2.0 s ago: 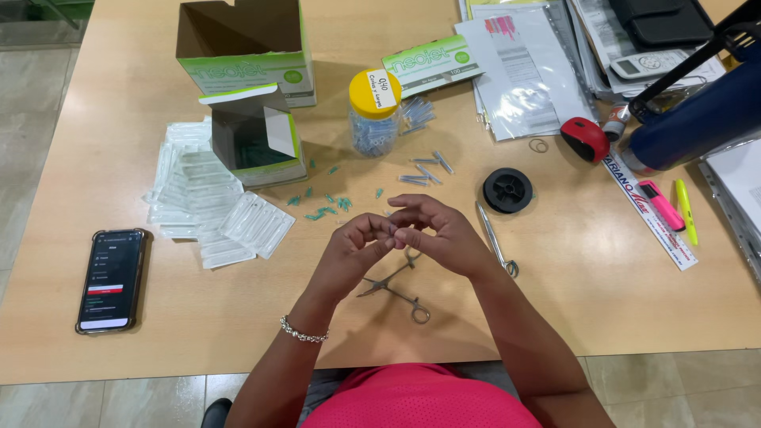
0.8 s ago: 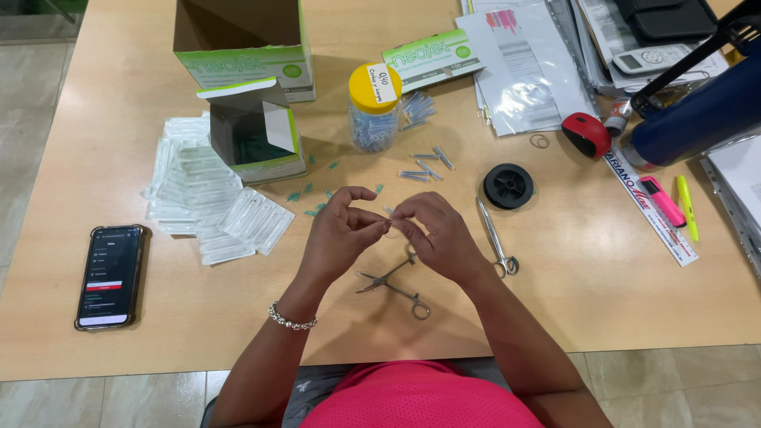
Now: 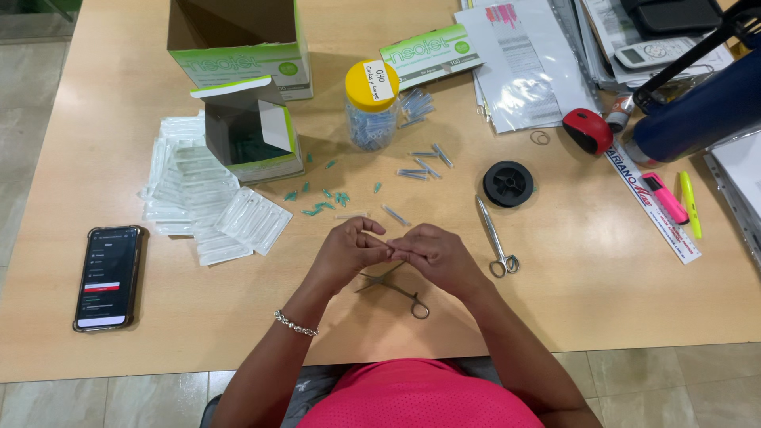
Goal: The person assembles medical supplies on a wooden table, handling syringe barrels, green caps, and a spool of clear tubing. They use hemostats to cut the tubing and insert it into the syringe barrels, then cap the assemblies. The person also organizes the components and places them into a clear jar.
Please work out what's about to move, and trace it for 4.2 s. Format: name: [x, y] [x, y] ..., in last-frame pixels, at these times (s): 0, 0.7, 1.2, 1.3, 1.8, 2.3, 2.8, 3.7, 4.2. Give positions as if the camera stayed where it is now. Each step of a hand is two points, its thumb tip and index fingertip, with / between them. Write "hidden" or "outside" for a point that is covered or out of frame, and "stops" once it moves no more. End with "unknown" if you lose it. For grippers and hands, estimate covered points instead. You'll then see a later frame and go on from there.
needle with clear cap: [391, 245] [397, 234] [401, 226] [402, 227] [402, 228] [402, 232] [396, 227] [403, 236] [401, 234]
left hand: [393, 254]/[384, 233] [362, 222]/[360, 209] [391, 229]/[392, 226] [393, 231]/[393, 230] [397, 231]/[398, 226] [397, 232]/[400, 230] [381, 232]/[398, 227] [401, 241]/[400, 244] [402, 238]/[400, 240]
right hand: [394, 252]/[388, 244] [408, 234]/[405, 234] [419, 224]/[417, 226] [418, 223]/[416, 224] [411, 224]/[411, 225] [405, 231]/[401, 223] [416, 226]/[415, 203] [405, 238]/[405, 231] [407, 235]/[403, 233]

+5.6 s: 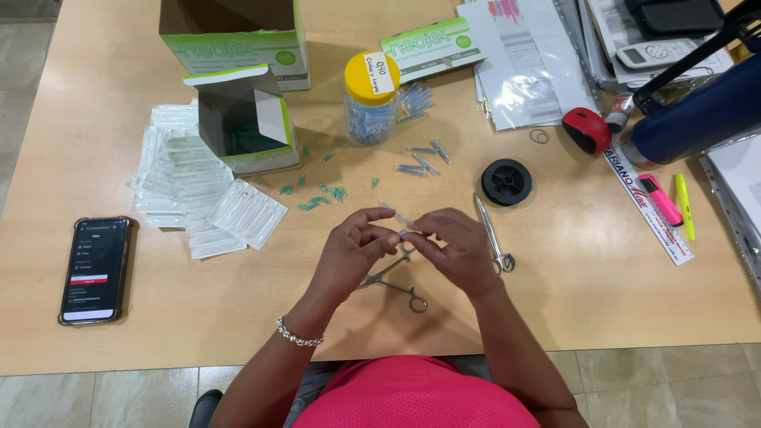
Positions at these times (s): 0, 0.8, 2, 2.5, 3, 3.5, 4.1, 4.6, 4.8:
clear plastic jar: [371, 117] [371, 117] [358, 111] [383, 162] [378, 175] [399, 242] [364, 107] stops
yellow jar lid with white label: [372, 76] [372, 76] [360, 75] [424, 127] [418, 157] [457, 185] [472, 136] [479, 135] [479, 135]
needle with clear cap: [407, 233] [386, 218] hidden hidden hidden hidden hidden hidden hidden
bunch of blue capped needles: [414, 101] [414, 101] [414, 101] [414, 101] [414, 101] [414, 101] [414, 101] [411, 102] [414, 120]
left hand: [396, 240]/[393, 214] [368, 252]/[361, 238] [357, 231]/[342, 211] [383, 187]/[345, 142] [373, 213]/[345, 157] [394, 278]/[406, 176] [385, 137]/[337, 81] [387, 172]/[364, 153] [404, 192]/[393, 160]
right hand: [408, 232]/[411, 226] [402, 219]/[401, 215] [340, 96]/[348, 44] [422, 113]/[416, 102] [401, 180]/[403, 121] [447, 223]/[423, 178] [457, 152]/[456, 120] [404, 110]/[395, 85] [412, 127]/[407, 105]

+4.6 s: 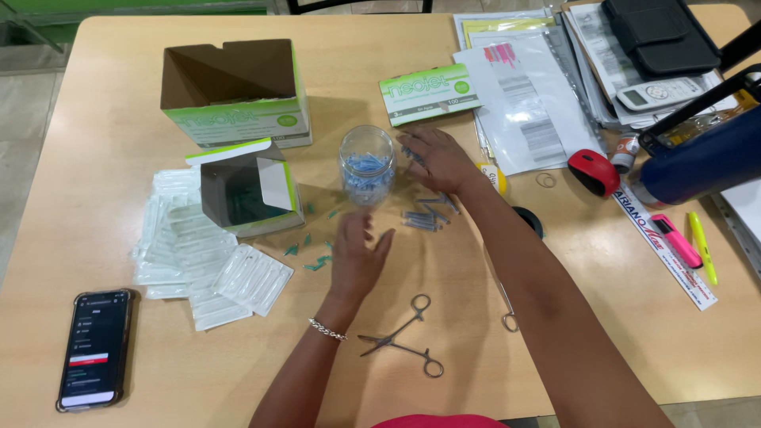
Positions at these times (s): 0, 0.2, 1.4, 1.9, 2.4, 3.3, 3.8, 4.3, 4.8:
bunch of blue capped needles: [413, 155] [416, 171] [405, 214] [369, 142] [354, 147] hidden hidden hidden hidden
small bunch of clear capped needles: [428, 214] [428, 214] [428, 214] [428, 214] [428, 214] [428, 214] [472, 280] [446, 263] [427, 264]
left hand: [392, 231]/[369, 214] [410, 246]/[398, 214] [379, 246]/[381, 238] [361, 244]/[363, 239] [358, 245]/[360, 240] [419, 238]/[424, 236] [439, 282]/[443, 276] [413, 251]/[413, 237] [421, 253]/[418, 239]
right hand: [407, 164]/[396, 138] [415, 180]/[408, 156] [416, 222]/[414, 210] [374, 151]/[381, 140] [358, 147]/[353, 137] [477, 217]/[493, 204] [471, 273]/[469, 267] [452, 263]/[448, 247] [420, 252]/[405, 249]

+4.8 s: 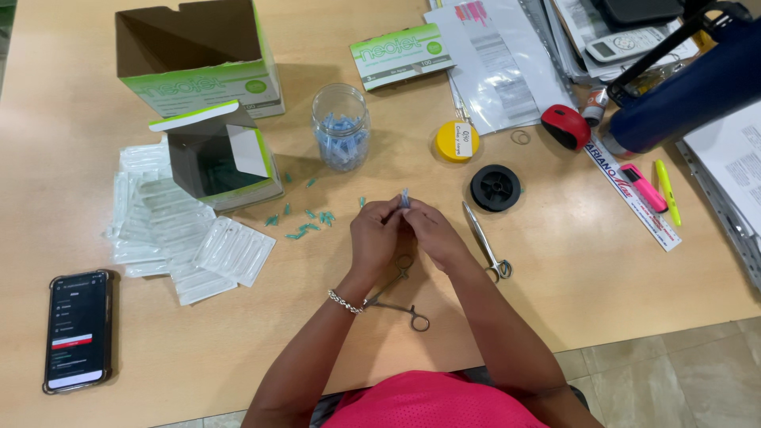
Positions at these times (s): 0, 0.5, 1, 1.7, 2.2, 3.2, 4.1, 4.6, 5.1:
yellow jar lid with white label: [457, 140] [457, 140] [457, 140] [457, 140] [457, 140] [457, 140] [457, 140] [454, 139] [387, 100]
small bunch of clear capped needles: [404, 201] [368, 131] hidden hidden hidden hidden hidden hidden hidden
bunch of green capped needles: hidden hidden hidden hidden hidden [146, 147] [337, 224] [361, 225] [361, 225]
left hand: [403, 210]/[399, 196] [377, 235]/[370, 217] [303, 220]/[290, 203] [226, 206]/[204, 191] [241, 205]/[226, 211] [233, 207]/[216, 197] [252, 207]/[232, 193] [326, 227]/[295, 203] [380, 203]/[301, 153]
right hand: [402, 209]/[387, 207] [365, 136]/[369, 133] [276, 138]/[261, 126] [232, 180]/[245, 179] [224, 174]/[240, 187] [207, 131]/[205, 116] [345, 223]/[340, 203] [424, 146]/[462, 114] [382, 119]/[378, 72]

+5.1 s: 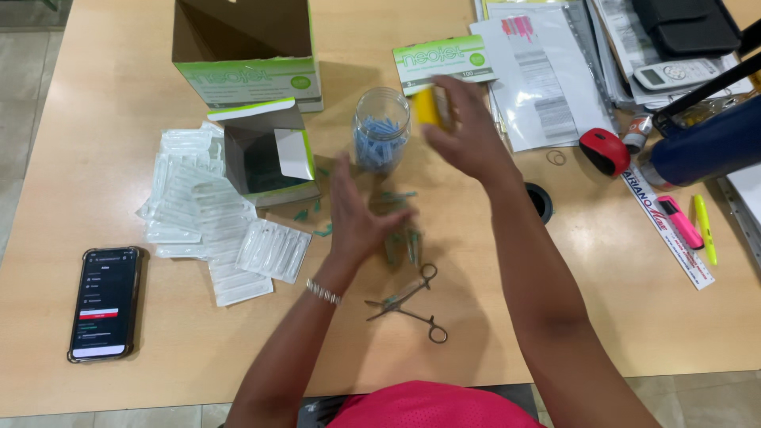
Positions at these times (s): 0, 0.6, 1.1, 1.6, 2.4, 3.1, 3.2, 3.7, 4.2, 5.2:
clear plastic jar: [380, 131] [378, 136] [381, 132] [381, 130] [410, 205] [409, 167] [407, 154] [406, 133] [406, 126] [406, 126]
yellow jar lid with white label: [430, 108] [379, 111] [381, 108] [400, 93] [437, 156] [445, 117] [449, 98] [414, 95] stops
black spool of clear line: [536, 203] [536, 203] [536, 203] [536, 203] [536, 203] [536, 203] [536, 203] [536, 203] [536, 203] [501, 194]
left hand: [414, 211]/[341, 154] [401, 152]/[362, 113] [402, 153]/[358, 112] [406, 157]/[348, 104] [364, 180]/[432, 186] [374, 170]/[402, 152] [419, 192]/[369, 143] [394, 216]/[374, 189] [357, 260]/[352, 250] [390, 291]/[383, 281]
right hand: [428, 128]/[429, 81] [383, 142]/[353, 103] [376, 145]/[390, 83] [397, 124]/[409, 88] [421, 192]/[386, 168] [429, 129]/[409, 87] [439, 102]/[421, 73] [394, 104]/[398, 66] [411, 184]/[408, 170] [482, 208]/[524, 183]

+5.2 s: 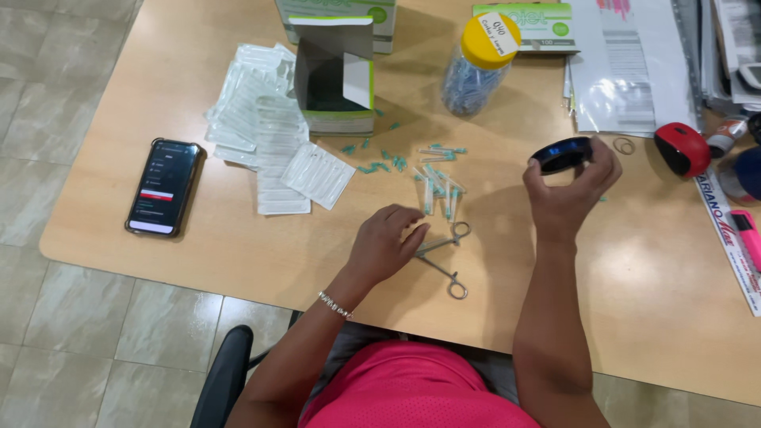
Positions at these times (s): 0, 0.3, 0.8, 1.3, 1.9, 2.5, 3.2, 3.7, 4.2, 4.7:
black spool of clear line: [561, 156] [451, 186] [414, 173] [440, 165] [476, 163] [551, 170] [602, 169] [614, 170] [578, 161] [557, 159]
left hand: [425, 227]/[420, 217] [464, 211]/[458, 160] [414, 177]/[416, 157] [408, 175]/[417, 172] [371, 160]/[379, 155] [300, 164]/[308, 159] [167, 108]/[167, 105] [128, 114]/[137, 112] unknown
right hand: [537, 166]/[591, 140] [465, 186]/[490, 157] [421, 207]/[462, 160] [463, 180]/[491, 173] [472, 179]/[516, 155] [547, 172]/[570, 160] [572, 179]/[585, 168] [570, 182]/[589, 166] [531, 175]/[566, 171] [513, 175]/[543, 164]

